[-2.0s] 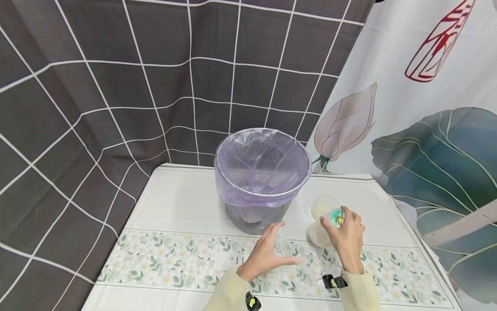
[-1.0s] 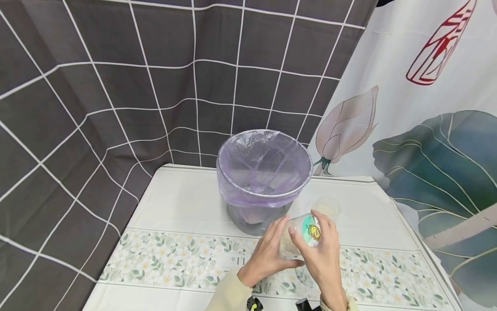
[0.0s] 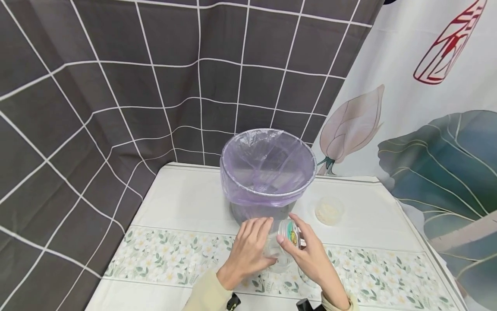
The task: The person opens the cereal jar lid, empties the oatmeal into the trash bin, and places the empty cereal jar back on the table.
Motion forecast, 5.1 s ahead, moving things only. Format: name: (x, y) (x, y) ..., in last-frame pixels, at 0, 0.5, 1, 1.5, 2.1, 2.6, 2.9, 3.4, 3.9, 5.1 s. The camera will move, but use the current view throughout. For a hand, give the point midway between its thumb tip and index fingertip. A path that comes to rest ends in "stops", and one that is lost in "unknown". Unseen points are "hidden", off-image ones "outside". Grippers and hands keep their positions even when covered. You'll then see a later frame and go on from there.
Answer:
clear plastic cereal jar: (273, 242) (269, 240) (264, 248) (256, 255) (262, 252) (266, 249) (265, 249) (259, 251) (255, 256) (262, 249)
jar lid with colorful label: (290, 234) (285, 233) (281, 245) (274, 253) (280, 248) (282, 245) (281, 245) (278, 247) (276, 255) (281, 245)
left hand: (278, 240) (274, 242) (272, 249) (267, 256) (268, 254) (269, 250) (269, 250) (268, 253) (265, 257) (267, 251)
right hand: (289, 226) (283, 229) (276, 240) (269, 255) (279, 235) (279, 235) (276, 238) (271, 245) (267, 256) (274, 241)

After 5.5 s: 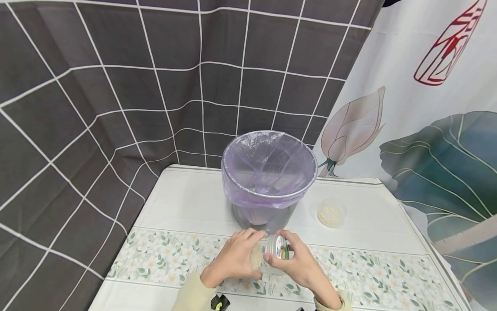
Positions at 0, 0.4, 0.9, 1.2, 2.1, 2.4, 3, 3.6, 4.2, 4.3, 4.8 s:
clear plastic cereal jar: (259, 252) (254, 260) (251, 266) (251, 266) (254, 249) (253, 239) (250, 226) (251, 218) (248, 201) (247, 199) (245, 188)
jar lid with colorful label: (280, 248) (276, 258) (273, 266) (273, 265) (299, 252) (311, 249) (327, 249) (335, 253) (341, 253) stops
left hand: (267, 256) (265, 264) (264, 270) (263, 268) (258, 253) (258, 243) (254, 230) (256, 221) (252, 205) (251, 203) (249, 192)
right hand: (273, 246) (266, 259) (265, 270) (265, 269) (293, 250) (306, 246) (324, 244) (335, 250) (341, 251) stops

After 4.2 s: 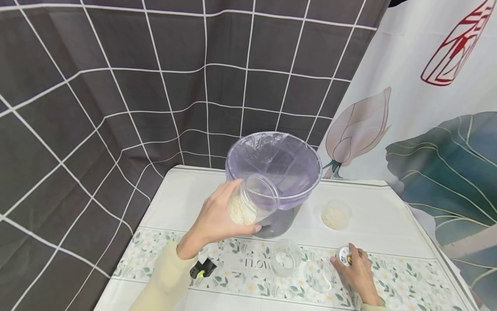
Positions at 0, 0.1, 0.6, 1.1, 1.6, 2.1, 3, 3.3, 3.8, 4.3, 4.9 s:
clear plastic cereal jar: (252, 202) (251, 200) (249, 189) (246, 181) (244, 178) (244, 174) (244, 168) (242, 166) (243, 168) (246, 166) (244, 164)
left hand: (256, 206) (255, 204) (253, 193) (247, 185) (246, 181) (245, 177) (244, 171) stops
right hand: (346, 253) (347, 253) (346, 256) (349, 251) (347, 240) (342, 226) (334, 189) (331, 174) (324, 161) (313, 153) (314, 156)

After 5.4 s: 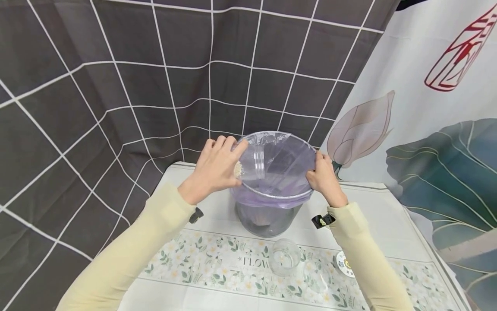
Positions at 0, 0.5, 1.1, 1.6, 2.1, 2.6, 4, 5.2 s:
clear plastic cereal jar: (246, 162) (247, 160) (248, 159) (249, 159) (250, 161) (249, 162) (245, 157) (258, 157)
left hand: (245, 164) (242, 157) (244, 156) (245, 151) (246, 153) (249, 156) (252, 155) (266, 158)

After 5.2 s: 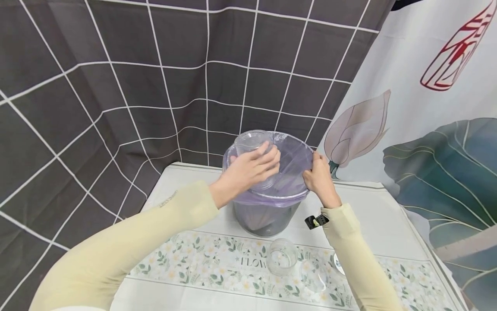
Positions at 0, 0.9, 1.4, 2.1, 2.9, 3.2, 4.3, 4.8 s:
clear plastic cereal jar: (255, 157) (263, 156) (265, 156) (271, 156) (262, 147) (259, 153) (254, 156) (247, 155)
left hand: (263, 158) (265, 157) (267, 158) (271, 160) (271, 149) (276, 151) (252, 160) (250, 157)

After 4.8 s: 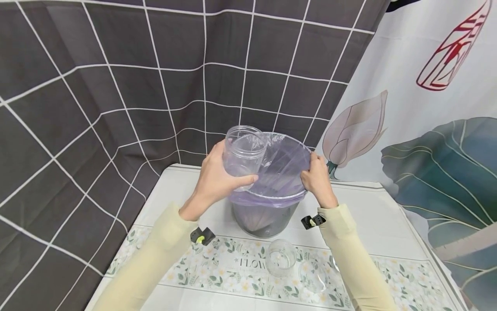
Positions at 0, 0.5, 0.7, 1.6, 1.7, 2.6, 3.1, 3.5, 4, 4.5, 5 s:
clear plastic cereal jar: (244, 155) (241, 165) (246, 176) (251, 192) (251, 195) (252, 217) (251, 227) (251, 237) (251, 244) (251, 248) (251, 250)
left hand: (247, 158) (245, 167) (249, 178) (254, 195) (255, 198) (257, 221) (256, 232) (257, 241) (257, 248) (255, 251) (256, 253)

